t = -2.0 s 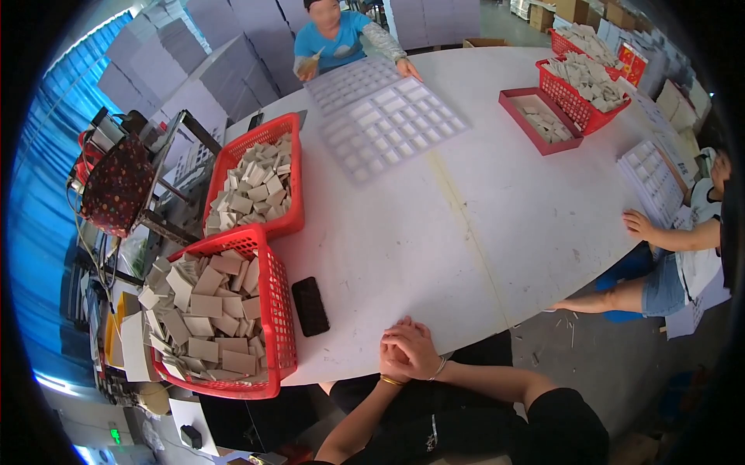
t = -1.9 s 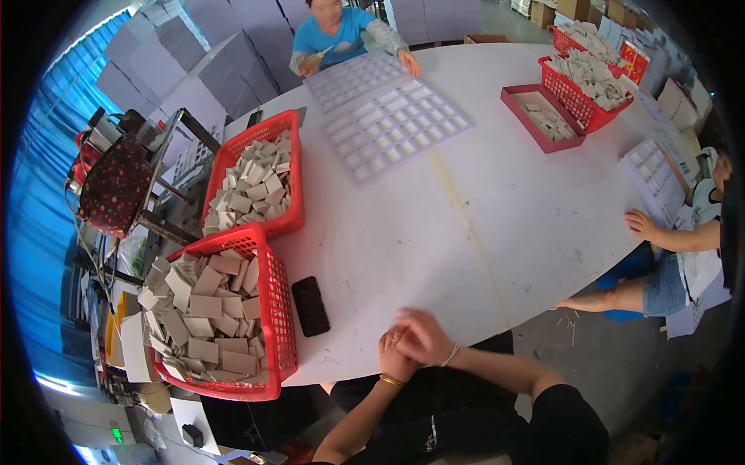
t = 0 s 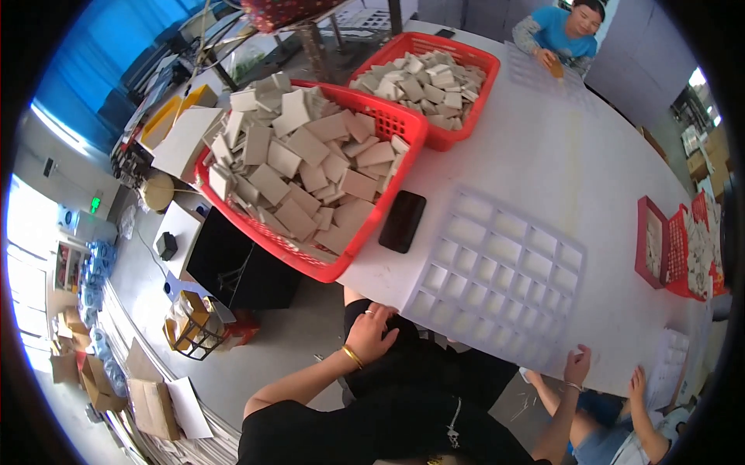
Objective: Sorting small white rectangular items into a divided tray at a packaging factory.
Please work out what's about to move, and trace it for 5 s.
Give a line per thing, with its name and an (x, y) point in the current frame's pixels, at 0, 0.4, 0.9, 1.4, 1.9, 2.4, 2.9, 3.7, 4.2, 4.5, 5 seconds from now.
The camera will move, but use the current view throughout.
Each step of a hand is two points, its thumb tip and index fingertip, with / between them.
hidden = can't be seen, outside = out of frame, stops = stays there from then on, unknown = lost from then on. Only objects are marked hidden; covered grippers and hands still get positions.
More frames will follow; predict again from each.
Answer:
large white rectangular card: hidden hidden (225, 188) (257, 194) (457, 269) (497, 249) stops
large white rectangular card: hidden hidden hidden (353, 160) (539, 240) (544, 261) (522, 232) (500, 232) (504, 231) (506, 230) (511, 229)
small white card: hidden hidden hidden hidden hidden hidden hidden hidden hidden (436, 118) (517, 210)
left hand: (395, 332)/(393, 311) (259, 210)/(256, 203) (235, 195)/(220, 174) (246, 195)/(246, 188) (439, 266)/(442, 252) (486, 238)/(488, 231) (468, 248)/(482, 252) (487, 194)/(494, 194) (402, 96)/(407, 88) (403, 100)/(403, 96) (435, 105)/(436, 95)
right hand: (571, 353)/(579, 345) (529, 221)/(530, 203) (357, 195)/(341, 178) (362, 182)/(360, 174) (552, 246)/(558, 234) (555, 270)/(561, 260) (534, 235)/(537, 230) (505, 236)/(503, 238) (452, 131)/(450, 128) (434, 130)/(438, 124) (520, 217)/(522, 212)

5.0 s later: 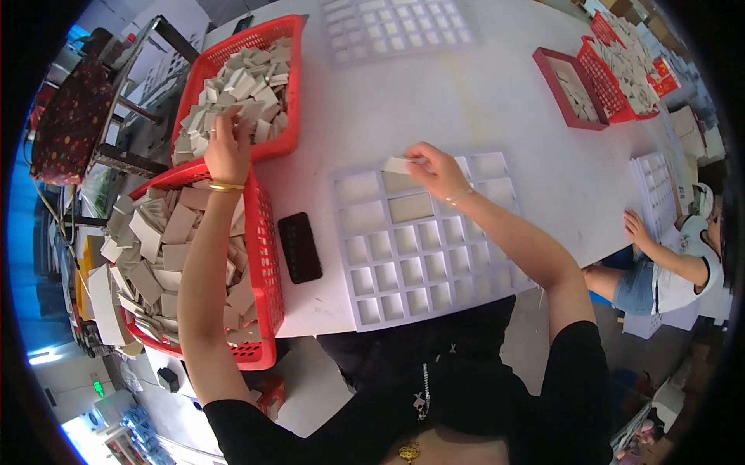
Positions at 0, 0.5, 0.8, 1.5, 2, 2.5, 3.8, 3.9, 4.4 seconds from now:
small white card: (236, 120) (405, 240) (400, 239) (406, 239) stops
small white card: (398, 165) (447, 227) (442, 228) (430, 237) stops
small white card: hidden hidden hidden hidden hidden hidden (304, 135) (326, 150) (441, 256)
left hand: (247, 121)/(240, 111) (394, 232)/(401, 233) (391, 233)/(394, 221) (395, 233)/(399, 224) (393, 245)/(401, 239) (366, 198)/(375, 193) (252, 140)/(225, 137) (256, 140)/(229, 140) (209, 132)/(204, 124)
right hand: (410, 164)/(409, 155) (452, 218)/(452, 207) (442, 222)/(442, 213) (430, 229)/(426, 223) (432, 232)/(431, 231) (442, 242)/(439, 241) (309, 138)/(319, 135) (335, 152)/(342, 150) (453, 253)/(452, 244)

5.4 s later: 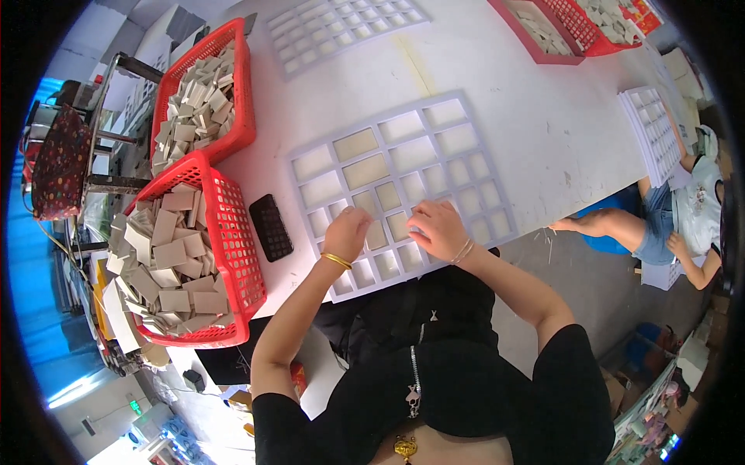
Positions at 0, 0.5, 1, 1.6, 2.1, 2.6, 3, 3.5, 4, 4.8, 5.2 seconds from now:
white divided tray: (396, 195) (396, 195) (398, 192) (546, 149) (552, 158) (552, 158) (552, 158) (552, 158) hidden hidden hidden
red basket of large white cards: (184, 253) (184, 253) (184, 253) (184, 253) (184, 253) (192, 259) (192, 258) (187, 264) (183, 266) (188, 265) (183, 268)
left hand: (364, 224)/(366, 219) (367, 248)/(376, 238) (325, 268)/(308, 253) (450, 225)/(436, 190) (147, 306)/(137, 308) (111, 237)/(108, 246) (126, 226)/(126, 225) (136, 240)/(129, 227) (172, 245)/(162, 228) (141, 325)/(138, 322) (161, 299)/(152, 298)
right hand: (415, 233)/(414, 227) (408, 236)/(406, 230) (506, 192)/(522, 171) (610, 130)/(630, 121) (285, 214)/(260, 188) (238, 258)/(233, 255) (244, 261)/(239, 254) (236, 259)/(232, 253) (230, 257)/(226, 250) stops

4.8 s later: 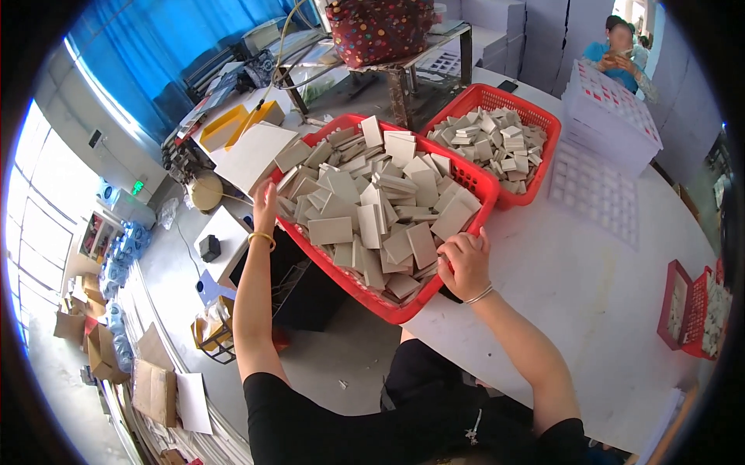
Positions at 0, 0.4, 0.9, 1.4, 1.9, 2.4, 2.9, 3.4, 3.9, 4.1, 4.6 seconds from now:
large white rectangular card: hidden hidden hidden hidden hidden hidden hidden hidden (416, 239) (416, 243) (418, 255)
left hand: (274, 186)/(271, 179) (330, 202)/(321, 190) (404, 226)/(409, 213) (408, 244)/(415, 235) (291, 164)/(267, 149) (311, 167)/(297, 154) (350, 189)/(341, 176) (307, 170)/(300, 160) (345, 197)/(340, 184) (358, 190)/(357, 180) (365, 218)/(365, 198)
right hand: (441, 258)/(444, 254) (439, 259)/(443, 253) (439, 259)/(443, 252) (436, 261)/(442, 243) (441, 263)/(446, 257) (443, 263)/(447, 256) (443, 260)/(447, 255) (436, 262)/(443, 251) (434, 261)/(440, 241) (432, 263)/(439, 243) (425, 259)/(428, 230)

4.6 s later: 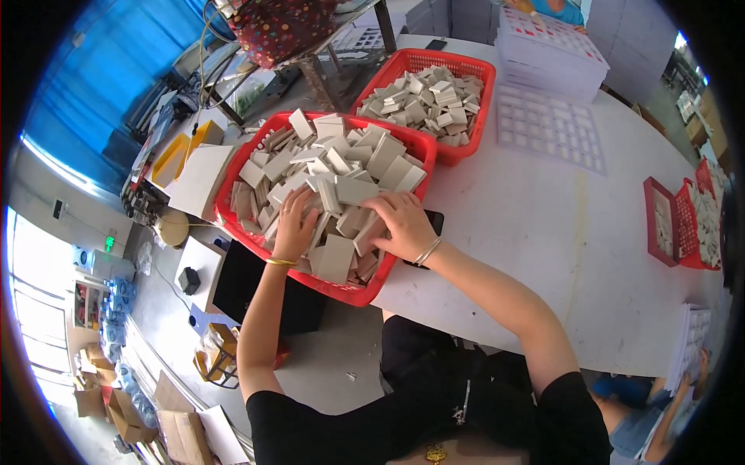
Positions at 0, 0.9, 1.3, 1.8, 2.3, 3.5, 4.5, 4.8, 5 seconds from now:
white divided tray: (549, 128) (549, 128) (549, 128) (549, 128) (549, 128) (549, 128) (550, 132) (546, 145) (541, 183)
divided tray with red printed patches: (553, 36) (553, 36) (553, 36) (553, 36) (553, 36) (553, 36) (547, 135) (544, 149) (539, 186)
large white rectangular card: (369, 232) (459, 240) (494, 292) (516, 299) (508, 305) (494, 209) (509, 156) (501, 160) (497, 222)
large white rectangular card: hidden hidden (372, 193) (439, 190) (502, 303) (476, 207) (494, 152) (485, 156) (479, 216)
left hand: (311, 211)/(306, 191) (323, 213)/(306, 195) (368, 218)/(370, 182) (419, 209)/(423, 189) (498, 312)/(498, 301) (479, 208)/(474, 203) (494, 148)/(494, 143) (483, 154)/(486, 152) (477, 211)/(479, 206)
right hand: (378, 235)/(371, 206) (466, 243)/(470, 238) (502, 293)/(507, 290) (521, 302)/(526, 295) (511, 307)/(517, 294) (613, 227)/(622, 230) (602, 178)/(603, 179) (607, 190)/(603, 191) (611, 228)/(605, 228)

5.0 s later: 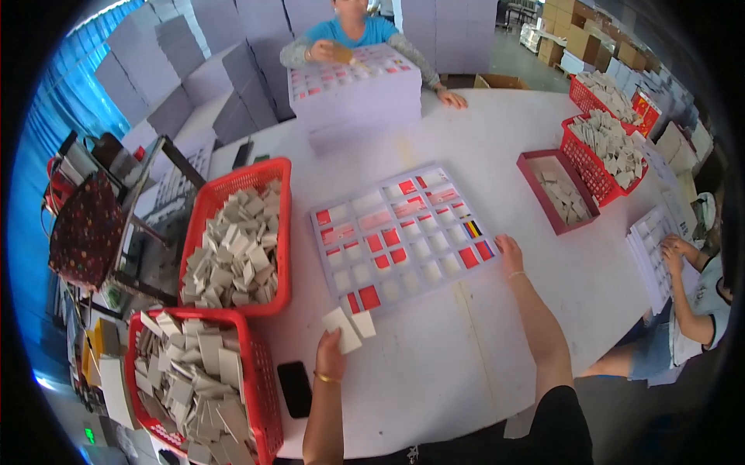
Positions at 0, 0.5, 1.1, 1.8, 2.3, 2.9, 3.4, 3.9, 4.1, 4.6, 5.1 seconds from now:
white divided tray: (402, 238) (427, 360) (415, 383) stops
divided tray with red printed patches: (403, 239) (428, 365) (422, 381) (422, 381) (422, 381) (422, 381) (422, 379) (448, 351) (458, 251) (384, 47) (346, 96)
large white rectangular card: (363, 324) (367, 453) (410, 432) (468, 360) (463, 341) (557, 349) (546, 341) hidden hidden hidden hidden
large white rectangular card: (342, 330) (341, 451) (380, 431) (401, 356) (396, 357) (326, 445) (349, 440) (335, 434) (305, 419) (326, 434) (330, 430)
left hand: (335, 330)/(338, 318) (339, 452)/(339, 433) (379, 432)/(375, 419) (393, 349)/(395, 345) (379, 353)/(384, 345) (320, 453)/(324, 449) (341, 448)/(343, 451) (327, 442)/(328, 430) (302, 431)/(296, 412) (322, 443)/(322, 444) (325, 440)/(325, 442)
right hand: (502, 235)/(496, 237) (539, 374)/(533, 376) (432, 429)/(428, 412) (480, 365)/(479, 351) (475, 347)/(474, 332) (548, 359)/(552, 352) (520, 372)/(524, 361) (562, 346)/(555, 338) (570, 283)/(558, 272) (425, 85)/(428, 90) (544, 291)/(549, 281)

